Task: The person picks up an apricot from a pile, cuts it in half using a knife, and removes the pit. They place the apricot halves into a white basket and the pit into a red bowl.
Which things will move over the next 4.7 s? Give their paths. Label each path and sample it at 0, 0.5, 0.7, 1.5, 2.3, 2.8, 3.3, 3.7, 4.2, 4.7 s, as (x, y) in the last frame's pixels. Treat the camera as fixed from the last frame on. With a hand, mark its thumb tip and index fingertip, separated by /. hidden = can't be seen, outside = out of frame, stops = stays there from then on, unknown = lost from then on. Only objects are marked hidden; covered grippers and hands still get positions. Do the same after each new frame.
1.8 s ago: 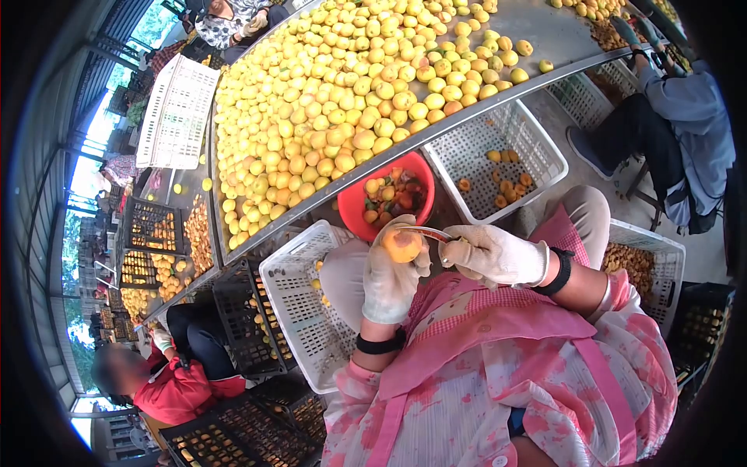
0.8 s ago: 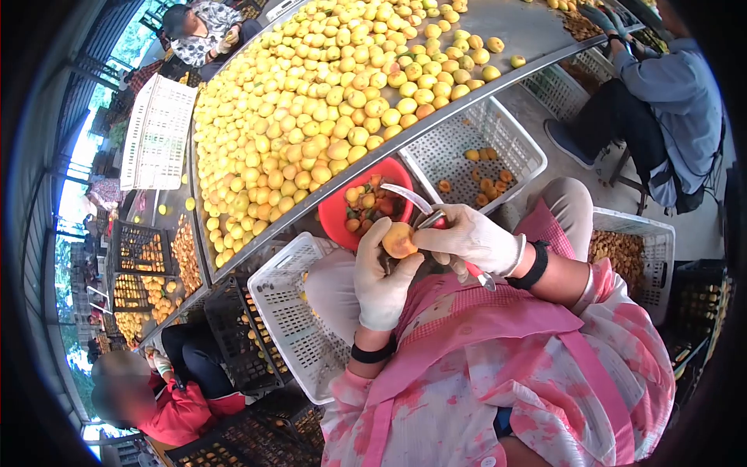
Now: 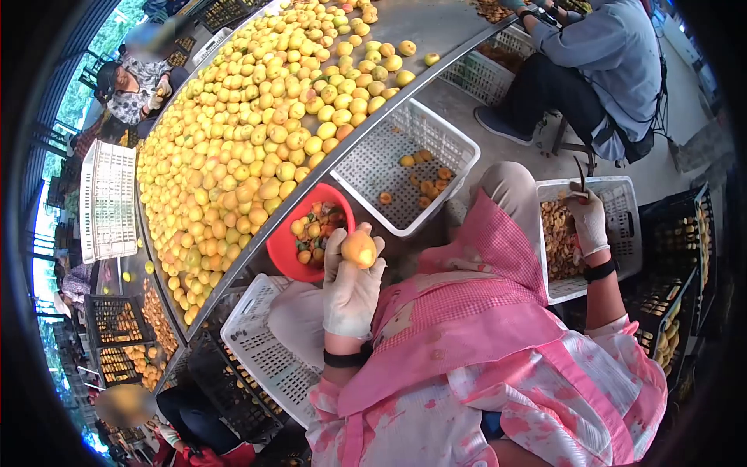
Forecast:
curved knife with red handle: (581, 190) (558, 162) (422, 217) (382, 267) (377, 256) (363, 265) stops
orange apricot: (358, 249) (344, 258) (341, 262) (355, 261) (348, 255) (336, 263) (337, 261) (333, 262) (339, 255) (343, 255)
left hand: (347, 265)/(340, 228) (374, 276)/(333, 234) (354, 279)/(321, 238) (362, 272)/(357, 243) (360, 264)/(330, 232) (353, 271)/(315, 243) (356, 267)/(324, 247) (352, 264)/(313, 247) (353, 262)/(321, 242) (356, 261)/(323, 242)
right hand: (572, 195)/(569, 187) (550, 167)/(542, 153) (430, 236)/(415, 190) (379, 282)/(366, 233) (374, 276)/(362, 231) (362, 284)/(339, 237) (351, 283)/(333, 237) (348, 281)/(331, 235) (352, 274)/(336, 230) (356, 275)/(336, 233)

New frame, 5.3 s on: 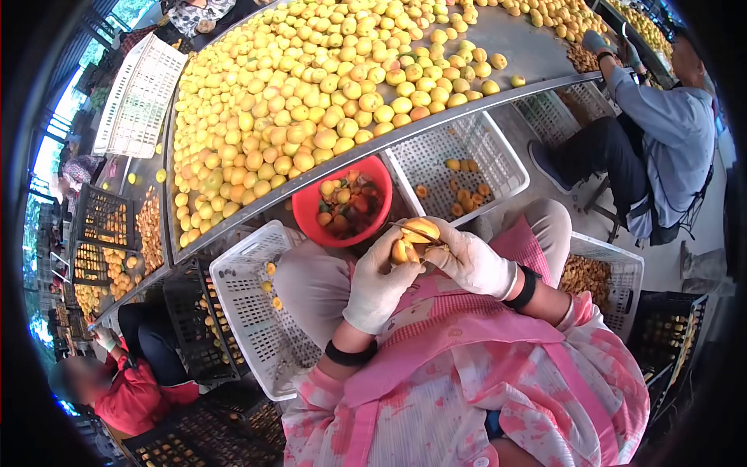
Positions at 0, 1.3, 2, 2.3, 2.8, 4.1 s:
curved knife with red handle: (434, 241) (446, 217) (467, 212) (484, 209) (481, 196) (437, 244)
orange apricot: (413, 239) (374, 258) (354, 278) (369, 282) (370, 270) (402, 281)
orange apricot half: hidden (457, 203) (460, 201) (465, 198) (466, 197) (424, 163)
left hand: (418, 263)/(411, 226) (379, 265)/(374, 240) (357, 283)/(350, 260) (374, 286)/(364, 261) (388, 277)/(369, 248) (439, 278)/(430, 261)
right hand: (427, 257)/(415, 222) (442, 222)/(439, 225) (458, 213)/(453, 215) (478, 209)/(474, 216) (467, 201)/(467, 197) (396, 272)/(401, 268)

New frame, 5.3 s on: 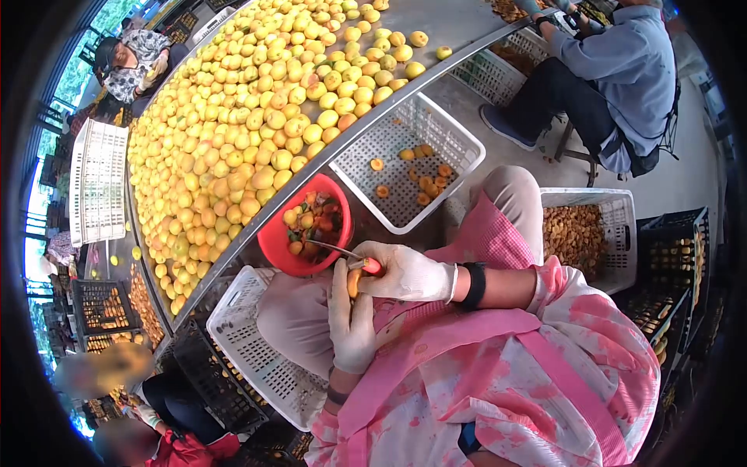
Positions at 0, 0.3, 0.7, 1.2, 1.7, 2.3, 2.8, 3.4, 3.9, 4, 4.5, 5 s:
curved knife with red handle: (362, 262) (374, 244) (411, 217) (428, 208) (535, 183) (588, 207) (517, 144) (324, 129) (272, 139) (273, 137) (262, 143) (313, 231)
orange apricot: (354, 281) (350, 278) (293, 309) (297, 299) (272, 297) (235, 345) (280, 360) hidden hidden hidden hidden hidden
yellow apricot: hidden hidden hidden hidden hidden hidden hidden hidden (272, 118) (268, 116) (247, 167) (279, 254)
left hand: (362, 298)/(341, 261) (346, 280)/(340, 261) (293, 296)/(308, 308) (301, 289)/(314, 287) (264, 302)/(270, 281) (226, 346)/(231, 333) (269, 359)/(272, 358) (255, 301)/(249, 293) (251, 298)/(245, 292) (251, 299)/(246, 293) (249, 296)/(241, 289) (293, 264)/(286, 234)
right hand: (360, 286)/(349, 268) (377, 274)/(359, 265) (412, 234)/(398, 239) (425, 213)/(416, 221) (526, 177)/(521, 182) (576, 207)/(575, 210) (500, 150)/(496, 144) (317, 144)/(318, 143) (276, 138)/(280, 136) (277, 134)/(282, 133) (261, 175)/(251, 152) (305, 262)/(279, 225)

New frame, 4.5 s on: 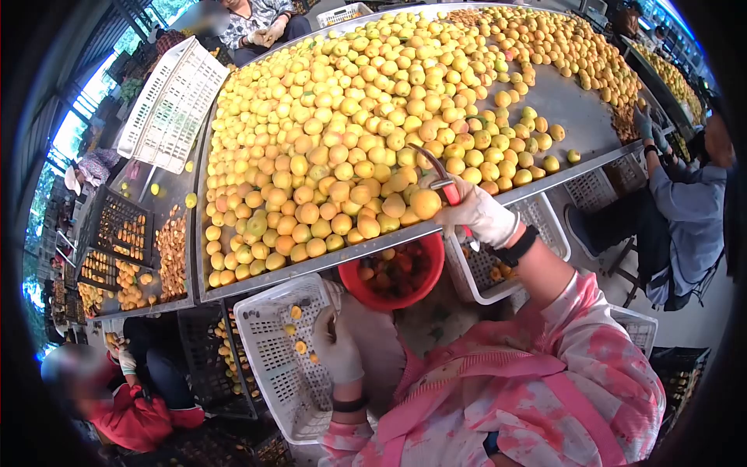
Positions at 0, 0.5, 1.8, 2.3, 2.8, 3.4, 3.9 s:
curved knife with red handle: (447, 187) (492, 303) (520, 351) (512, 307) (529, 328) (507, 338) (511, 346)
yellow apricot: (425, 203) (457, 315) (505, 366) (507, 334) (502, 330) (486, 337) (498, 345)
left hand: (340, 319)/(332, 308) (458, 326)/(442, 288) (500, 380)/(492, 334) (502, 340)/(498, 314) (503, 332)/(500, 309) (476, 347)/(479, 311) (502, 357)/(489, 313)
right hand: (437, 219)/(425, 187) (476, 328)/(456, 283) (527, 375)/(509, 324) (511, 335)/(505, 289) (536, 319)/(522, 346) (505, 358)/(506, 313) (505, 359)/(513, 316)

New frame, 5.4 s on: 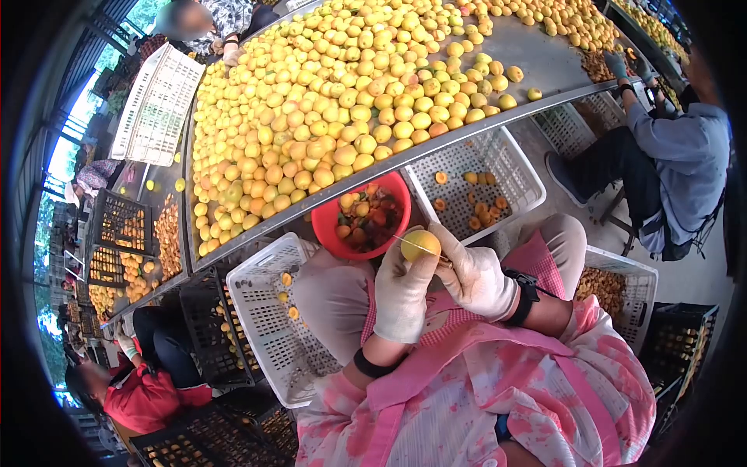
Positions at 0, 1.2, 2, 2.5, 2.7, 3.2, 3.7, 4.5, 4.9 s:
curved knife with red handle: (437, 256) (434, 262) (437, 256) (446, 246) (449, 242) (467, 262) (455, 256) (423, 247) (449, 219)
yellow apricot: (420, 246) (420, 261) (417, 252) (419, 257) (420, 259) (391, 275) (384, 275) (379, 256) (374, 266)
left hand: (434, 255)/(415, 227) (446, 264)/(422, 244) (433, 255)/(411, 245) (404, 258)/(426, 260) (393, 259)/(423, 261) (396, 285)/(387, 244) (397, 282)/(376, 252) (349, 253)/(374, 238) (353, 252)/(379, 241)
right hand: (435, 267)/(437, 221) (441, 278)/(428, 233) (435, 272)/(433, 227) (446, 257)/(431, 224) (453, 246)/(436, 249) (461, 241)/(431, 260) (456, 237)/(425, 251) (421, 256)/(415, 255) (442, 211)/(425, 215)

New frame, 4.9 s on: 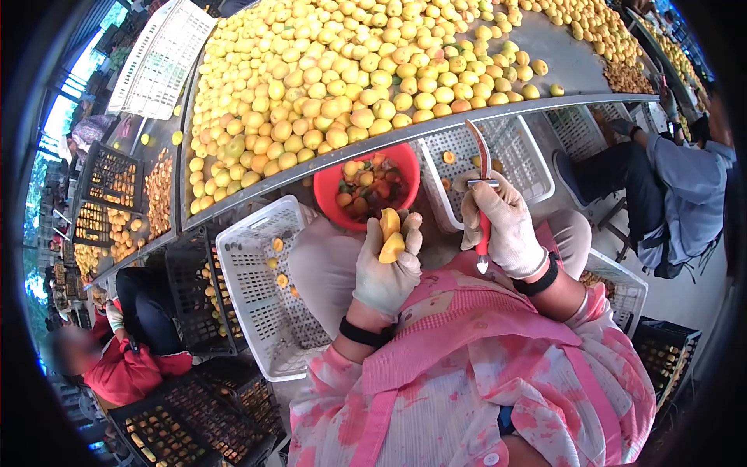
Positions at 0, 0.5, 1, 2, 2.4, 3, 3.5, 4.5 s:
curved knife with red handle: (484, 193) (515, 172) (507, 191) (469, 183) (525, 157) (488, 211) (499, 211) (609, 275)
yellow apricot: (391, 236) (425, 242) (438, 258) (462, 274) (437, 244) (390, 240) (348, 249) hidden
left hand: (369, 218)/(401, 209) (430, 240)/(431, 215) (456, 261)/(454, 243) (474, 286)/(471, 268) (454, 259)/(444, 226) (368, 216)/(406, 222) (339, 233)/(355, 223) (243, 288)/(249, 283)
right hand: (480, 183)/(458, 186) (493, 156)/(492, 171) (451, 200)/(465, 205) (464, 159)/(445, 172) (492, 161)/(481, 164) (472, 212)/(455, 205) (491, 212)/(476, 210) (602, 270)/(599, 274)

